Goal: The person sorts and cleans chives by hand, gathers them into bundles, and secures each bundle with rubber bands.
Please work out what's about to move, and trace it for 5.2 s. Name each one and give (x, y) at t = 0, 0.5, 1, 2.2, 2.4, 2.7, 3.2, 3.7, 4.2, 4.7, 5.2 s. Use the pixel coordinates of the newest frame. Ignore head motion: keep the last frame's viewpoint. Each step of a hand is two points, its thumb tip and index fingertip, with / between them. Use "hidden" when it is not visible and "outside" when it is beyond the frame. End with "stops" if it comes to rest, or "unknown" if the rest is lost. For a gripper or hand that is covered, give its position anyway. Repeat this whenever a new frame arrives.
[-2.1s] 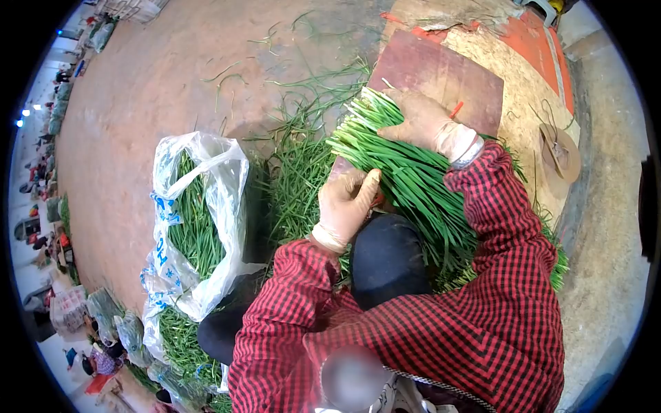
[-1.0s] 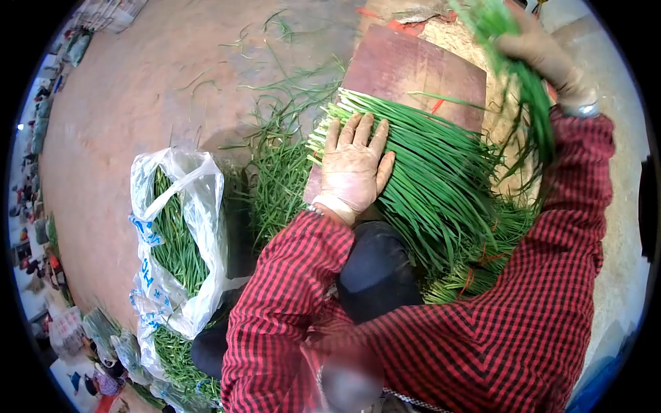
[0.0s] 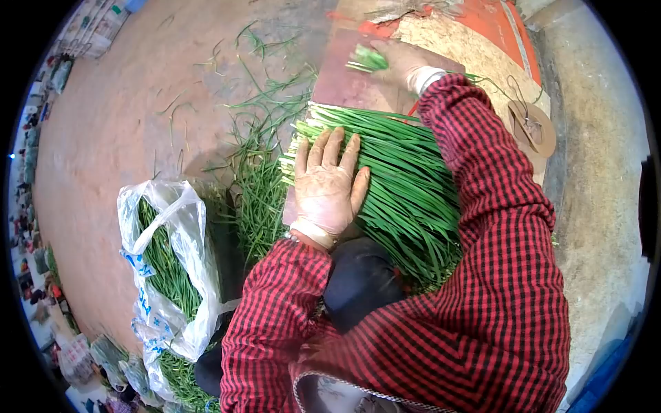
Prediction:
large bundle of chives: (390, 176) (390, 176) (390, 176) (390, 176) (390, 176) (390, 176) (390, 176) (390, 176) (373, 198) (376, 218) (377, 218)
small handful of chives: (380, 62) (434, 89) stops
red plastic tie: (412, 108) (412, 108) (337, 230) (357, 106) (360, 107) (360, 104) (313, 234) (330, 234) (351, 181) (347, 205) (345, 198)
left hand: (363, 170)/(354, 135) (306, 229)/(305, 220) (340, 232)/(322, 223) (385, 199)/(378, 183) (391, 192)/(387, 181) (402, 193)/(397, 187) (305, 250)/(291, 231) (334, 232)/(339, 218) (349, 195)/(351, 196) (343, 213)/(349, 209) (341, 201)/(348, 201)
right hand: (375, 75)/(375, 48) (378, 123)/(379, 113) (400, 121)/(416, 120) (356, 118)/(360, 109) (357, 117)/(361, 106) (357, 113)/(361, 104) (357, 114)/(362, 108) (355, 110)/(354, 104) (353, 160)/(352, 155) (348, 185)/(339, 175) (350, 184)/(339, 171)

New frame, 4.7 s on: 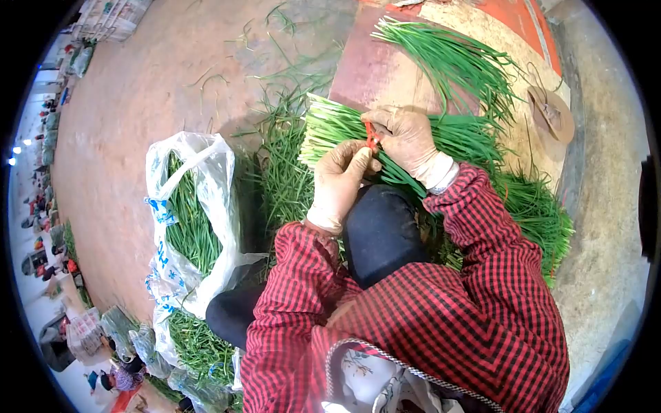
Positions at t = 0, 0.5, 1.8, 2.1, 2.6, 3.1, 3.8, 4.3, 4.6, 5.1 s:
large bundle of chives: (398, 150) (399, 153) (461, 124) (438, 117) (416, 60) (435, 58) (416, 92) (424, 112) (426, 108) (433, 111)
red plastic tie: (371, 136) (369, 134) (379, 129) (378, 121) (358, 114) (354, 124) (350, 135) (362, 149) (335, 103) (375, 150)
left hand: (367, 149)/(373, 149) (366, 142)/(372, 144) (376, 176)/(370, 100) (373, 166)/(370, 102) (379, 134)/(354, 85) (379, 152)/(370, 125) (346, 161)/(324, 117) (366, 180)/(334, 121) (371, 166)/(358, 153) (371, 165)/(348, 115)
right hand: (373, 128)/(365, 119) (374, 129)/(364, 116) (377, 135)/(379, 129) (384, 69)/(385, 70) (379, 165)/(377, 136) (371, 156)/(370, 131) (372, 132)/(368, 120) (386, 146)/(380, 165) (340, 126)/(347, 146) (401, 160)/(388, 166)

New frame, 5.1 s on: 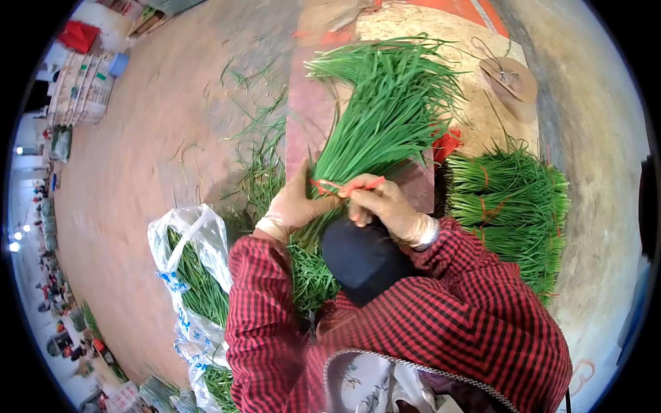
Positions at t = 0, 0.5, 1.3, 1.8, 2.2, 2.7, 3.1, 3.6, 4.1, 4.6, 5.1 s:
large bundle of chives: (372, 134) (406, 129) (572, 295) (507, 326) (505, 321) (497, 318) (497, 318) (497, 318) hidden hidden hidden
red plastic tie: (333, 187) (347, 190) (551, 308) hidden hidden hidden hidden hidden hidden hidden hidden
left hand: (335, 200)/(305, 160) (366, 207)/(344, 156) (433, 219)/(429, 206) (433, 234)/(436, 217) (437, 241)/(438, 221) (436, 239)/(435, 221) (436, 243)/(437, 225) (439, 241)/(436, 224) (433, 213)/(431, 195) (438, 207)/(441, 189) (448, 194)/(446, 193)
right hand: (353, 190)/(345, 198) (412, 202)/(371, 182) (563, 296)/(572, 302) (481, 312)/(484, 321) (477, 308)/(480, 318) (497, 317)/(494, 317) (517, 310)/(517, 308) (535, 275)/(534, 275) (428, 149)/(435, 143) (433, 151)/(428, 151) (434, 192)/(432, 188)

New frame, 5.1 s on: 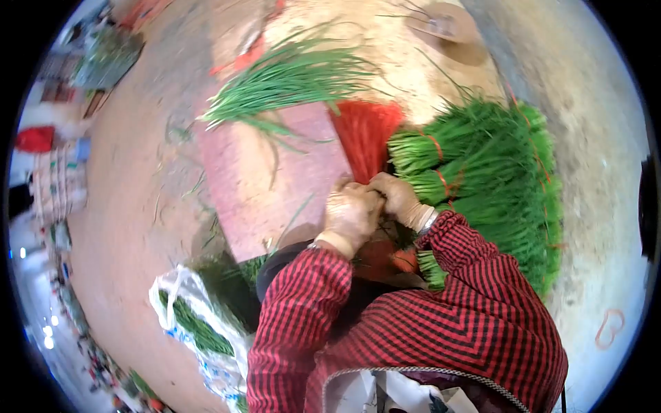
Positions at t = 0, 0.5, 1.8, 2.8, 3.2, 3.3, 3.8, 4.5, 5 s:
bunch of untrimmed chives: hidden hidden (215, 365) (236, 359) (228, 380) (223, 386) outside (250, 348) (259, 331)
left hand: (377, 203)/(375, 202) (220, 203)/(222, 199) (256, 370)/(240, 366) (255, 382)/(253, 380) (248, 371)/(232, 368) (237, 376)/(220, 370) outside (244, 350)/(245, 330) (251, 339)/(257, 325)
right hand: (375, 195)/(373, 191) (363, 201)/(358, 196) (212, 357)/(205, 350) (245, 352)/(237, 351) (236, 368)/(216, 363) (238, 375)/(211, 369) outside (257, 351)/(252, 318) (260, 325)/(254, 297)

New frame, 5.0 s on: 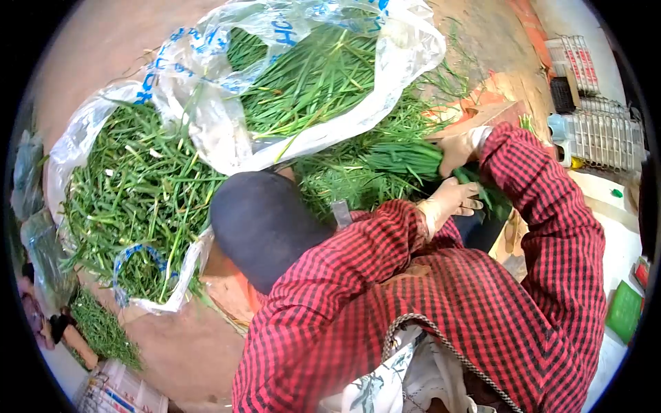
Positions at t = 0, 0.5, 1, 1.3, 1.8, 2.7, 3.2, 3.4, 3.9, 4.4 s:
bunch of untrimmed chives: (426, 165) (418, 179) (485, 208) (470, 238) (421, 248) (402, 243) (384, 232) (411, 241) (380, 261) (393, 266)
left hand: (473, 180)/(477, 183) (418, 160)/(423, 164) (443, 252)/(440, 230) (424, 293)/(421, 254) (389, 303)/(384, 266) (373, 306)/(364, 273) (338, 301)/(332, 264) (332, 303)/(361, 252) (302, 312)/(346, 265) (316, 315)/(357, 271)
right hand: (446, 172)/(442, 152) (427, 203)/(432, 190) (516, 124)/(497, 110) (494, 110)/(478, 111) (471, 161)/(468, 143) (461, 166)/(463, 121) (459, 141)/(459, 117) (487, 197)/(499, 150) (451, 167)/(453, 140) (441, 153)/(435, 147)

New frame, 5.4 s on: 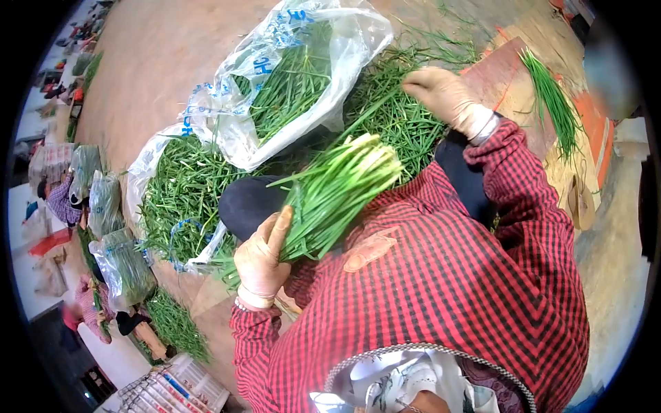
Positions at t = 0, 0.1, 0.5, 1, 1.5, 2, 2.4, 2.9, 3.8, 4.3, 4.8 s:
bunch of untrimmed chives: (325, 201) (311, 187) (356, 83) (412, 99) (403, 116) (421, 107) (414, 108) (405, 107) (280, 82) (424, 99) (426, 119)
left hand: (278, 256)/(289, 207) (272, 244)/(264, 196) (363, 165)/(332, 106) (346, 86)/(315, 60) (345, 86)/(341, 84) (253, 95)/(235, 72) (406, 125)/(410, 115) (323, 120)/(336, 97) (270, 9)/outside (384, 32)/(362, 13) (409, 47)/(410, 35)
right hand: (408, 98)/(409, 88) (415, 108)/(421, 84) (353, 92)/(336, 83) (415, 112)/(388, 102) (405, 145)/(381, 128) (420, 127)/(400, 109) (409, 129)/(391, 111) (409, 130)/(385, 116) (393, 112)/(387, 36) (425, 89)/(396, 68) (410, 110)/(390, 91)

